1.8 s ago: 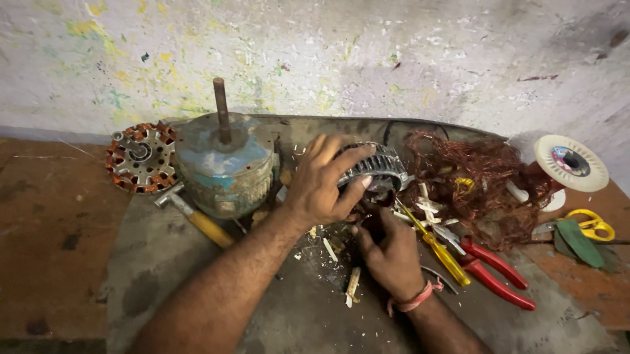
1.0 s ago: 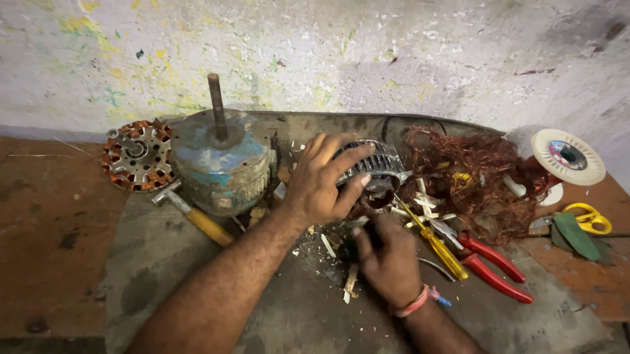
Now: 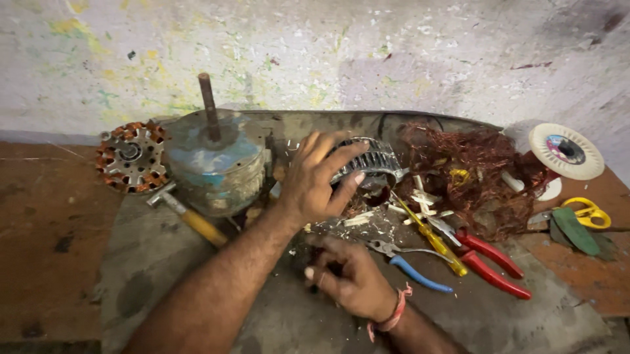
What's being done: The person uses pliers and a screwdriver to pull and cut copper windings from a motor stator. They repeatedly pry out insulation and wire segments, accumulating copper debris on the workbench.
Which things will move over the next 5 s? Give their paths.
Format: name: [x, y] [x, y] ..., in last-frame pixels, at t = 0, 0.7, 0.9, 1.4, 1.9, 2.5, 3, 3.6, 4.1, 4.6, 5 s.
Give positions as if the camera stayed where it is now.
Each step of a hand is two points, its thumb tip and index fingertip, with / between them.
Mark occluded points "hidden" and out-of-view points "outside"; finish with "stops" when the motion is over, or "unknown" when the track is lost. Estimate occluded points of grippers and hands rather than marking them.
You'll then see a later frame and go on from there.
blue-handled cutting pliers: [404, 259] [401, 260] [409, 259] [416, 231] [403, 215] [404, 214] [400, 213] [396, 215] [388, 221] [390, 221] [378, 211]
left hand: [359, 176]/[363, 147] [362, 175]/[365, 145] [362, 179]/[364, 145] [369, 179]/[366, 145] [368, 180]/[366, 146] [367, 180]/[370, 146] [367, 184]/[369, 150] [358, 178]/[360, 146] [357, 176]/[358, 142] [352, 177]/[354, 138] [361, 188]/[365, 149]
right hand: [315, 275]/[310, 247] [417, 288]/[419, 264] [420, 283]/[429, 264] [430, 250]/[434, 248] [421, 247]/[434, 228] [437, 230]/[431, 223] [430, 226]/[418, 221] [408, 235]/[415, 223] [403, 239]/[407, 237] [406, 241]/[409, 232] [377, 223]/[390, 223]

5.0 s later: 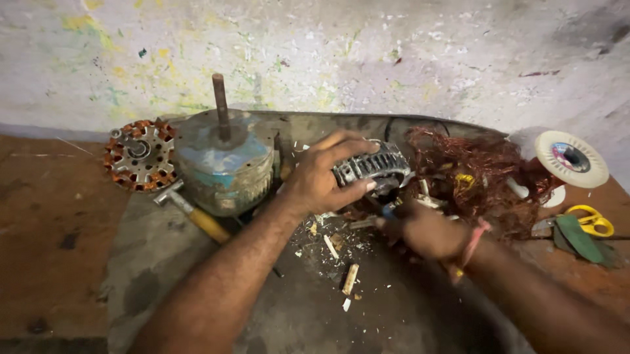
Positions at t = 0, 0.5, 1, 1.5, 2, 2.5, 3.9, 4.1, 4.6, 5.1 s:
ribbed metal motor stator: [370, 173] [369, 175] [369, 175] [367, 174] [365, 175] [370, 173] [355, 166] [359, 165] [365, 167] [371, 174]
blue-handled cutting pliers: [386, 210] [382, 219] [394, 223] [380, 218] [383, 222] [419, 222] [384, 232] [379, 230] [358, 227] [367, 229]
left hand: [369, 187]/[373, 149] [364, 190]/[374, 149] [365, 193]/[375, 151] [365, 193]/[373, 151] [359, 189]/[369, 148] [360, 191]/[371, 150] [348, 174]/[353, 133] [354, 172]/[358, 132] [361, 182]/[369, 142] [360, 193]/[372, 151]
right hand: [382, 223]/[394, 223] [388, 253]/[391, 224] [413, 232]/[388, 243] [388, 246]/[394, 219] [394, 232]/[384, 237] [426, 242]/[436, 240] [397, 247]/[384, 247] [386, 243]/[369, 243] [342, 250]/[344, 259] [381, 254]/[388, 235]

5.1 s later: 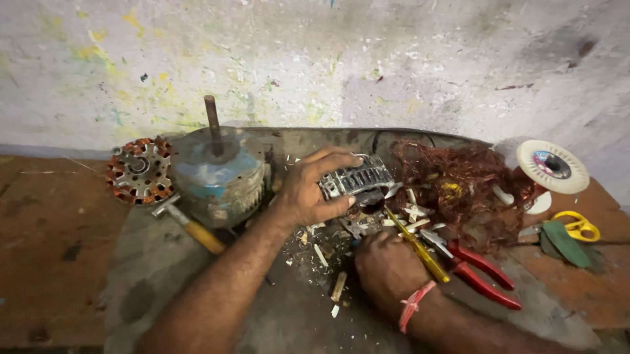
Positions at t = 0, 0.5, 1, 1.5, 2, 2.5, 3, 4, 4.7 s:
blue-handled cutting pliers: [358, 237] [403, 247] [374, 231] [370, 225] [366, 225] [388, 238] [377, 232] [364, 233] [345, 224]
left hand: [347, 202]/[357, 161] [348, 203]/[358, 162] [345, 204]/[359, 164] [346, 201]/[358, 161] [343, 190]/[353, 153] [344, 195]/[356, 157] [345, 196]/[358, 156] [347, 197]/[357, 158] [359, 192]/[352, 145]
right hand: [372, 262]/[379, 243] [408, 273]/[401, 278] [397, 229]/[373, 250] [379, 228]/[369, 238] [378, 269]/[376, 231] [400, 253]/[382, 258] [405, 234]/[371, 247] [371, 270]/[371, 254] [343, 250]/[334, 238]

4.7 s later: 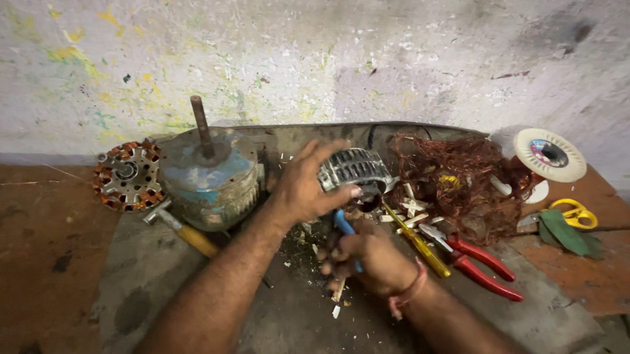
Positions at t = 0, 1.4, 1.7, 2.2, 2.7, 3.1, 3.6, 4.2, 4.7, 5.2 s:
blue-handled cutting pliers: [341, 224] [356, 219] [353, 219] [369, 222] [363, 228] [361, 231] [336, 233] [396, 248] [395, 235] [388, 228]
left hand: [354, 191]/[345, 143] [350, 202]/[351, 150] [348, 196]/[346, 146] [350, 197]/[349, 148] [348, 197]/[346, 148] [347, 199]/[345, 150] [350, 200]/[349, 150] [349, 196]/[349, 147] [353, 206]/[353, 157] [350, 205]/[351, 155]
right hand: [340, 250]/[330, 238] [356, 248]/[351, 231] [362, 253]/[368, 228] [380, 236]/[363, 235] [364, 258]/[361, 243] [373, 263]/[372, 240] [338, 257]/[331, 253] [404, 275]/[410, 271] [405, 260]/[417, 259] [404, 255]/[418, 238]

